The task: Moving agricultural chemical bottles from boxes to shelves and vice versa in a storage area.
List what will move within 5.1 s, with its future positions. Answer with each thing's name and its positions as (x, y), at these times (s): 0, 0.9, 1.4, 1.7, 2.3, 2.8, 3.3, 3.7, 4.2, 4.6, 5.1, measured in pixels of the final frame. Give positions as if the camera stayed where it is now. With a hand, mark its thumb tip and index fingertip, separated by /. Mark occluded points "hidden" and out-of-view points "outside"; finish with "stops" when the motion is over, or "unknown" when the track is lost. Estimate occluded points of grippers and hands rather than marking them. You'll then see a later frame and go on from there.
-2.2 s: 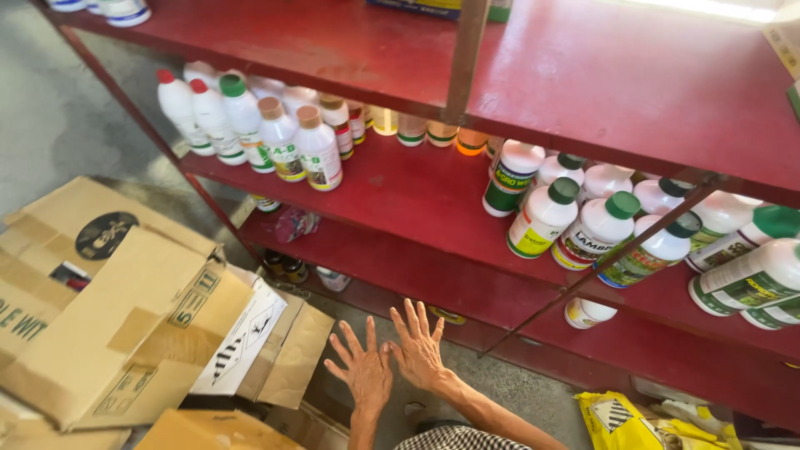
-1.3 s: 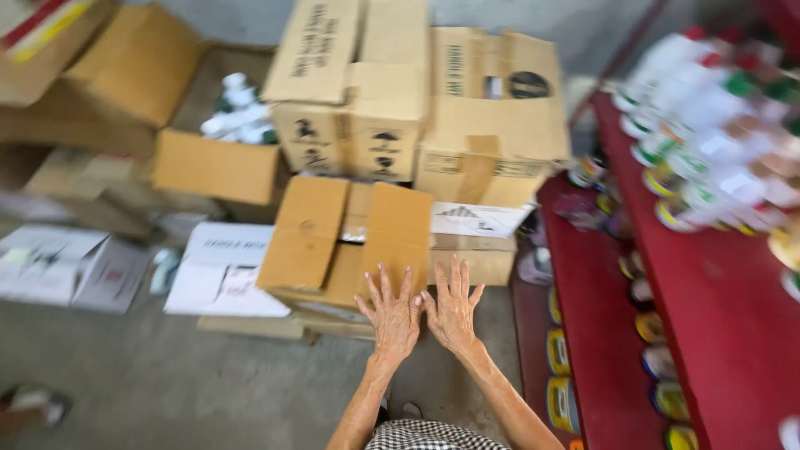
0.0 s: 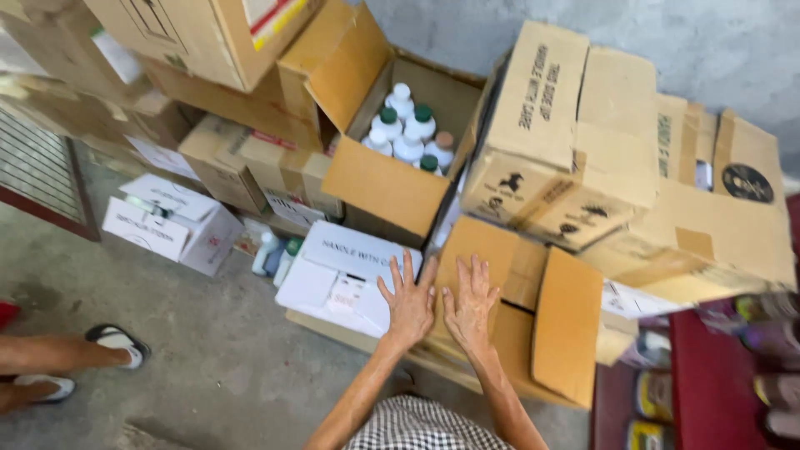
brown cardboard box of bottles: (400, 138) (410, 129) (414, 119) (423, 115) (424, 115) (423, 114) (420, 117) (424, 116) (409, 119) stops
white bottle with white cap and red-striped label: (378, 143) (378, 143) (378, 143) (378, 143) (378, 143) (378, 143) (375, 143) (389, 119) (398, 97) (416, 116) (392, 141)
left hand: (431, 290)/(430, 261) (390, 188)/(391, 148) (392, 178)/(393, 160) (393, 176)/(394, 158) (393, 179)/(394, 162) (392, 176)/(394, 160) (391, 177)/(394, 162) (392, 177)/(396, 160) (400, 154)/(370, 115) (413, 139)/(386, 100) (386, 140)/(390, 119)
right hand: (446, 292)/(460, 261) (433, 226)/(444, 204) (448, 169)/(459, 153) (433, 168)/(446, 151) (427, 143)/(449, 141) (422, 156)/(443, 146) (372, 146)/(382, 127) (392, 108)/(408, 98) (395, 76)/(413, 63) (405, 91)/(421, 79) (388, 129)/(396, 121)

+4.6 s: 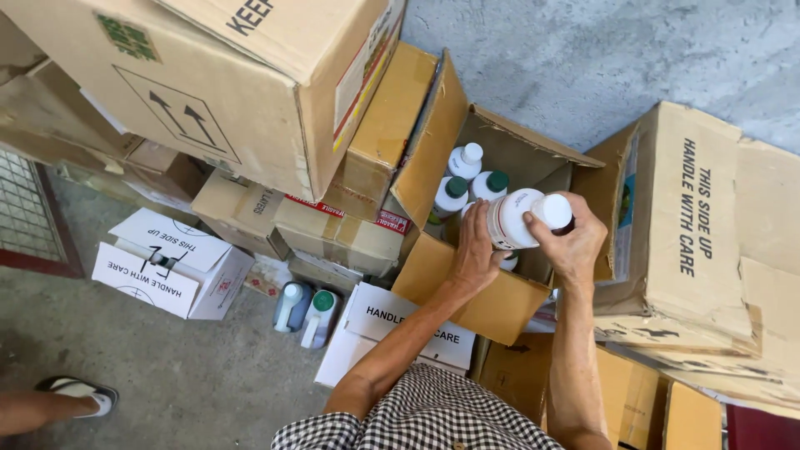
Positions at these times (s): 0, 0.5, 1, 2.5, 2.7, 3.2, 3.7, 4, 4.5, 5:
white bottle with white cap and red-striped label: (515, 219) (457, 214) (446, 216) (445, 228) (445, 228) (445, 228) (445, 228) (445, 228) (445, 228) hidden
white 2,4-D bottle with tan cap: (512, 224) (512, 224) (507, 209) (508, 244) (508, 271) (554, 359) outside outside outside outside
left hand: (512, 251)/(483, 202) (464, 230)/(471, 206) (469, 228)/(474, 216) (468, 231)/(484, 217) (473, 255)/(502, 257) (521, 331)/(547, 344) (563, 435)/outside outside outside outside
right hand: (528, 216)/(548, 200) (462, 210)/(470, 198) (504, 204)/(505, 187) (550, 238)/(573, 212) (544, 262)/(578, 238) (628, 404)/(662, 376) outside outside outside outside

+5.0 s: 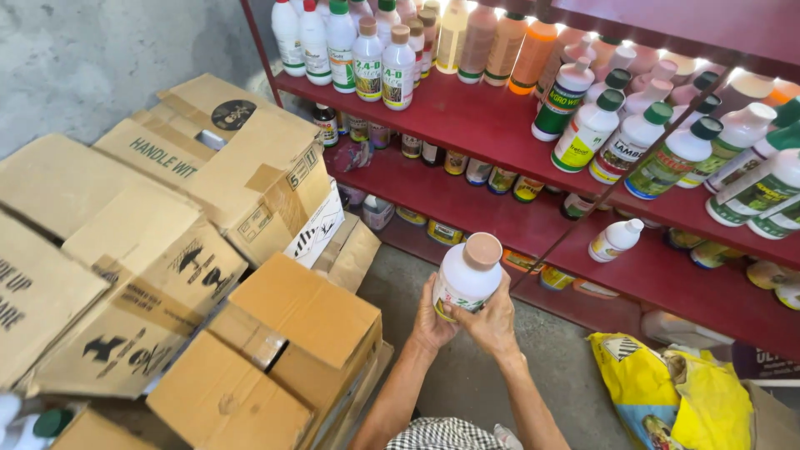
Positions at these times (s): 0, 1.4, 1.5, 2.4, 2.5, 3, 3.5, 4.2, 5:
white 2,4-D bottle with tan cap: (468, 278) (462, 131) (460, 127) (437, 88) (437, 88) (445, 82) stops
white 2,4-D bottle with tan cap: (398, 71) (398, 71) (398, 71) (398, 71) (398, 71) (398, 71) (403, 72) (424, 75) (427, 74)
left hand: (431, 274)/(461, 273) (453, 154)/(436, 137) (450, 150)/(434, 132) (424, 121)/(416, 92) (425, 121)/(416, 92) (403, 118)/(406, 103) (397, 111)/(387, 90) (416, 119)/(407, 91) (419, 116)/(411, 89)
right hand: (445, 307)/(490, 266) (453, 136)/(478, 115) (448, 130)/(475, 110) (430, 99)/(445, 85) (431, 97)/(445, 83) (439, 98)/(451, 92) (395, 94)/(420, 79) (418, 100)/(447, 85) (415, 92)/(440, 76)

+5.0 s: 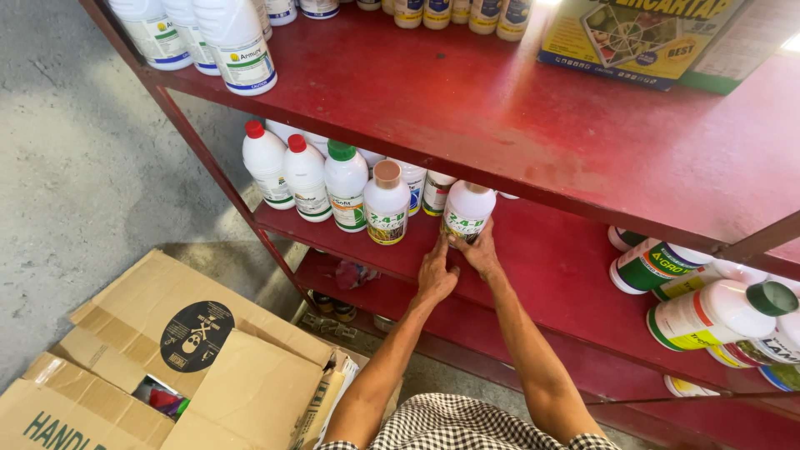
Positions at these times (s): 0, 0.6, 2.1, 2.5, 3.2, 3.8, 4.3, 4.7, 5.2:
white 2,4-D bottle with tan cap: (386, 205) (386, 205) (459, 232) (461, 229) (443, 232) (443, 266) stops
left hand: (457, 268)/(441, 229) (455, 253)/(446, 219) (471, 266)/(429, 234) (469, 267)/(433, 229) (448, 284)/(417, 258) (457, 417)/(434, 396) outside outside outside
right hand: (449, 236)/(481, 206) (457, 222)/(490, 197) (468, 268)/(477, 247) (465, 271)/(481, 244) (451, 301)/(466, 266) (457, 432)/(454, 393) outside outside outside

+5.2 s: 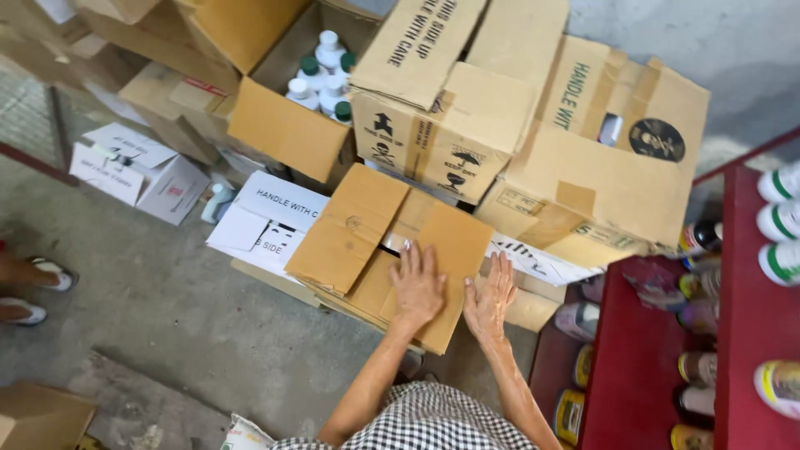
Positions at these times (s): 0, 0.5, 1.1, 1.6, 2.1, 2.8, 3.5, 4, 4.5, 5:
brown cardboard box of bottles: (304, 94) (304, 94) (304, 94) (304, 94) (327, 67) (321, 62) (329, 60) (330, 74) stops
left hand: (444, 272)/(428, 242) (407, 265)/(412, 246) (293, 185)/(297, 169) (286, 167)/(288, 153) (247, 67)/(223, 43) (238, 41)/(242, 37) (304, 98)/(307, 73) (305, 100)/(316, 86) (339, 109)/(337, 73) (385, 71)/(382, 68)
right hand: (467, 280)/(495, 253) (425, 265)/(442, 236) (312, 195)/(322, 167) (317, 186)/(334, 171) (348, 169)/(365, 169) (311, 97)/(327, 70) (330, 105)/(341, 90) (338, 95)/(353, 74) (364, 118)/(378, 80) (410, 86)/(440, 59)

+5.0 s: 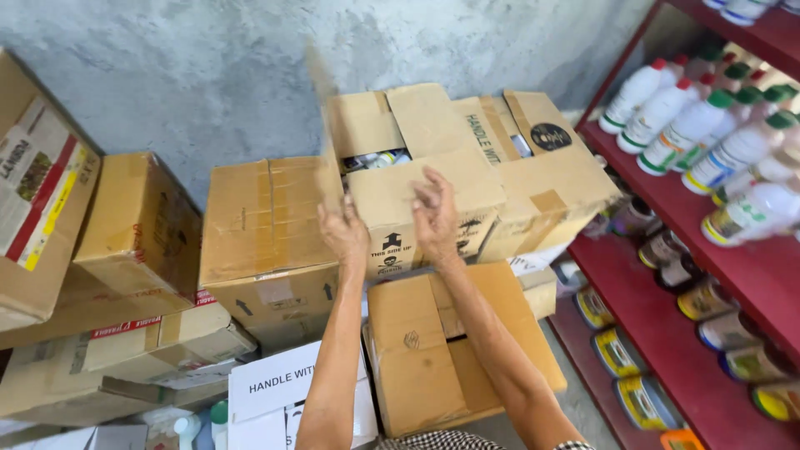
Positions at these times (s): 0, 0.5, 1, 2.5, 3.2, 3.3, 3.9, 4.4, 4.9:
large beige carton marked THIS SIDE UP: (412, 169) (396, 173) (388, 173) (423, 169) (440, 217) stops
empty orange-brown cardboard box: (456, 350) (456, 350) (456, 350) (456, 350) (487, 334) (479, 335) (460, 332) stops
left hand: (352, 202)/(341, 200) (327, 212)/(329, 217) (329, 211)/(332, 210) (397, 204)/(393, 188) (443, 362)/(445, 323) (402, 363)/(412, 325) (384, 363)/(357, 355) (375, 356)/(350, 345) (387, 360)/(351, 347)
right hand: (413, 203)/(425, 169) (407, 176)/(412, 156) (468, 167)/(468, 168) (481, 354)/(496, 312) (581, 315)/(580, 287) (594, 314)/(598, 283) (482, 344)/(476, 332) (466, 318)/(463, 317) (502, 407)/(478, 388)

